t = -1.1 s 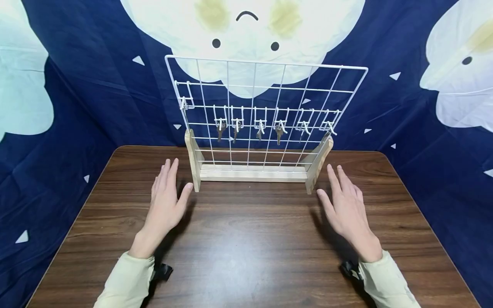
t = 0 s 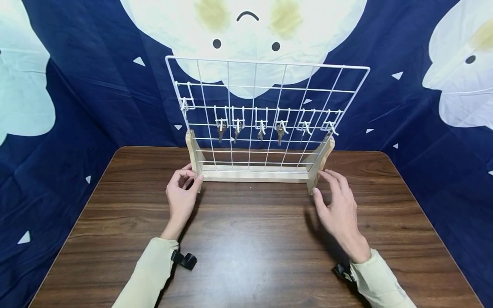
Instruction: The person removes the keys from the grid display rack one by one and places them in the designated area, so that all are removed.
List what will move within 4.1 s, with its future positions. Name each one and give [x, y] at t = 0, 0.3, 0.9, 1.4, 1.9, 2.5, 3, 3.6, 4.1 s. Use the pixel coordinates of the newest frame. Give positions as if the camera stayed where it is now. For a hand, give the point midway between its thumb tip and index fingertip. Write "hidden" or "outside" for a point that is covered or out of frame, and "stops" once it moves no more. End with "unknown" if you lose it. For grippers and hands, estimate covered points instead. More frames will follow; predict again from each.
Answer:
right hand: [312, 181] [307, 181] [287, 181] [263, 181] [243, 178] [219, 170] [206, 158] [193, 145] [187, 141]

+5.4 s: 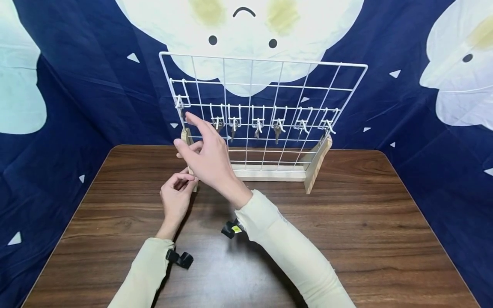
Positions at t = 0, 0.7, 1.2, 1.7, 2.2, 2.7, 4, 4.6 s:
silver key with square head: [181, 115] [183, 115] [180, 117] [177, 118] [173, 120] [170, 123] [177, 162] [191, 176]
right hand: [172, 126] [169, 122] [167, 117] [168, 116] [168, 115] [165, 117] [170, 151] [186, 165]

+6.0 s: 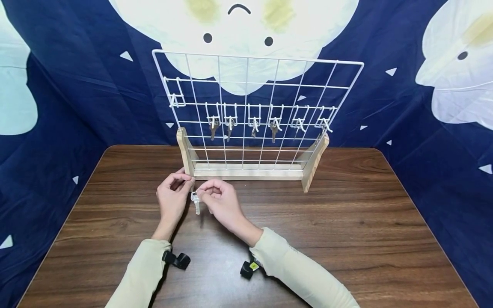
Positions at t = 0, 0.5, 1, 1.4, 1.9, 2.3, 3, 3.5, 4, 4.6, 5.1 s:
silver key with square head: [196, 201] [199, 205] [201, 209] [201, 210] stops
right hand: [191, 193] [194, 198] [196, 202] [196, 203] [196, 204] [196, 204] [191, 209] [191, 208] [196, 197] [199, 186] [200, 177]

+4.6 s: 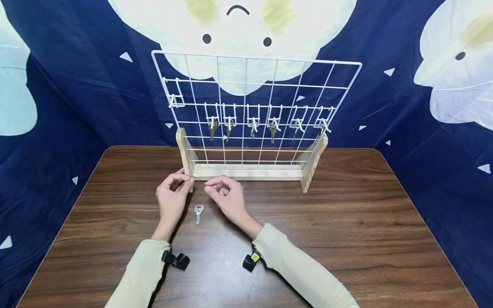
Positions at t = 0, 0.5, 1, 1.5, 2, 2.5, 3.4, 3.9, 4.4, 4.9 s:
pale brass key: [213, 130] [213, 130] [213, 130] [213, 130] [213, 130] [211, 131] [211, 134] [209, 135] [207, 138] [205, 145]
right hand: [198, 187] [200, 178] [201, 168] [207, 149] [205, 143] [201, 138] [202, 134] [201, 133] [200, 135] [198, 138]

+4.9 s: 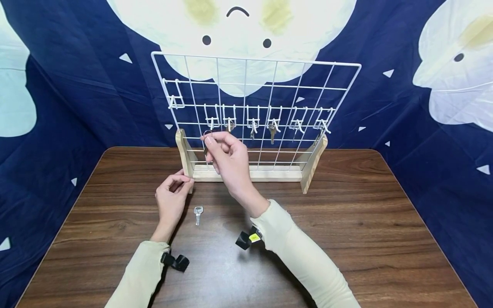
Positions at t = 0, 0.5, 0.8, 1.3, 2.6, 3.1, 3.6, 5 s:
pale brass key: [205, 146] [207, 157] [208, 165] [209, 175] [213, 204] [212, 208] [213, 211] [211, 215]
right hand: [198, 139] [199, 150] [200, 156] [202, 168] [203, 195] [203, 199] [205, 202] [204, 205]

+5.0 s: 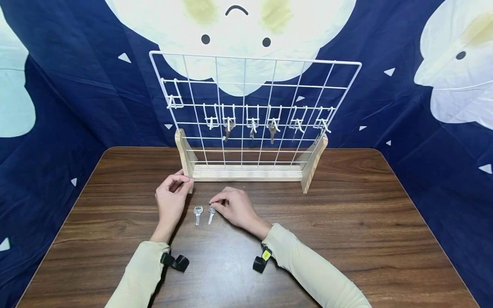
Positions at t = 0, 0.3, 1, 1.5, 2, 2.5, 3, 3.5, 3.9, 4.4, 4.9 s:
right hand: [204, 205] [203, 205] [205, 203] [205, 202] [206, 192] [207, 184] [215, 171] [222, 161] [223, 148] [218, 140] [217, 139]

